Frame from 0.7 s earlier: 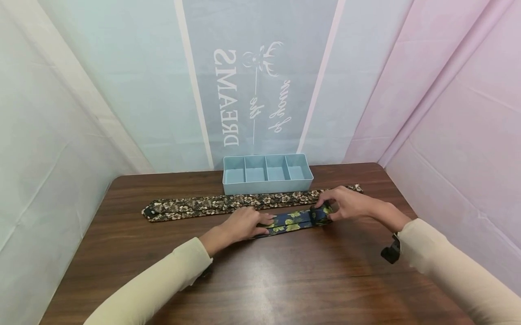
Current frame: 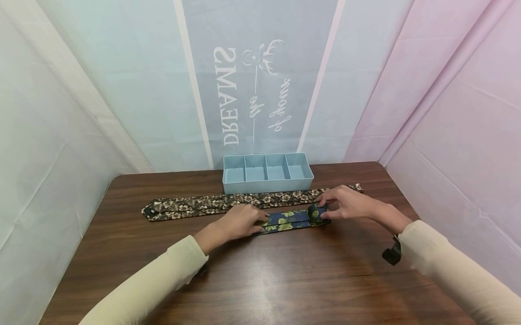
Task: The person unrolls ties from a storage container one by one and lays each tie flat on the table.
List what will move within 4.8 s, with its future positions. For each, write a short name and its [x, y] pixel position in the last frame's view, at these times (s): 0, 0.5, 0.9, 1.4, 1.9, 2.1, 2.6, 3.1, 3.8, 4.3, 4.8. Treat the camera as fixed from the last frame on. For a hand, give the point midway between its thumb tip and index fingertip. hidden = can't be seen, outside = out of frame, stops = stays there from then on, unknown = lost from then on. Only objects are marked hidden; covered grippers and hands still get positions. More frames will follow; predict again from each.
navy tie with green flowers: [291, 220] [295, 219] [300, 219] [303, 219] [303, 219] [302, 220] [298, 220] [291, 221] [280, 221] [279, 221] [291, 219]
left hand: [270, 228] [288, 222] [302, 223] [307, 224] [306, 225] [304, 225] [299, 226] [290, 227] [277, 227] [278, 226] [294, 221]
right hand: [325, 214] [322, 213] [323, 213] [329, 213] [326, 215] [327, 213] [327, 214] [329, 213] [336, 212] [332, 212] [324, 213]

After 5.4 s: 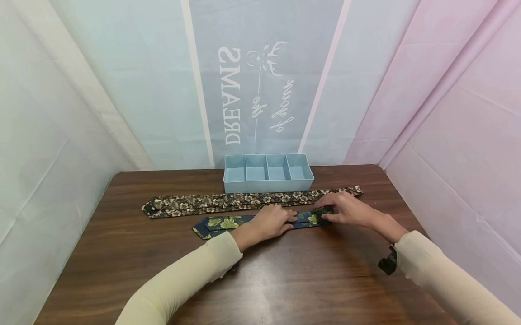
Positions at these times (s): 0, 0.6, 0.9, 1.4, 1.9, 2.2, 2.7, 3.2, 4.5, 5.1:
navy tie with green flowers: [296, 220] [292, 220] [289, 220] [283, 220] [277, 220] [275, 220] [274, 219] [285, 219] [242, 221] [239, 219]
left hand: [301, 224] [294, 225] [289, 225] [281, 226] [275, 225] [272, 226] [272, 225] [290, 220] [300, 224] [295, 224]
right hand: [323, 213] [328, 214] [329, 213] [333, 211] [333, 214] [334, 211] [338, 212] [334, 212] [334, 213] [340, 211]

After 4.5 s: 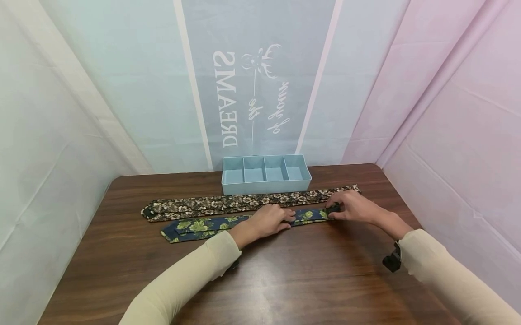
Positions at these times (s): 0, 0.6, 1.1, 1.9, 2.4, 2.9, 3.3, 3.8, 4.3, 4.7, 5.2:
navy tie with green flowers: [241, 222] [237, 220] [234, 220] [232, 219] [229, 220] [236, 220] stops
left hand: [298, 224] [293, 224] [290, 224] [285, 224] [293, 218] [306, 219] [306, 218] [306, 219] stops
right hand: [332, 213] [338, 211] [339, 211] [349, 210] [345, 210] [342, 208] [345, 206] [349, 209] [354, 208] [357, 207] [361, 207]

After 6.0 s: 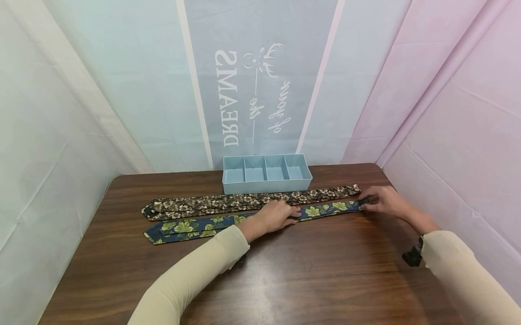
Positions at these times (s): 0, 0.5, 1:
right hand: [367, 205] [374, 204] [377, 201]

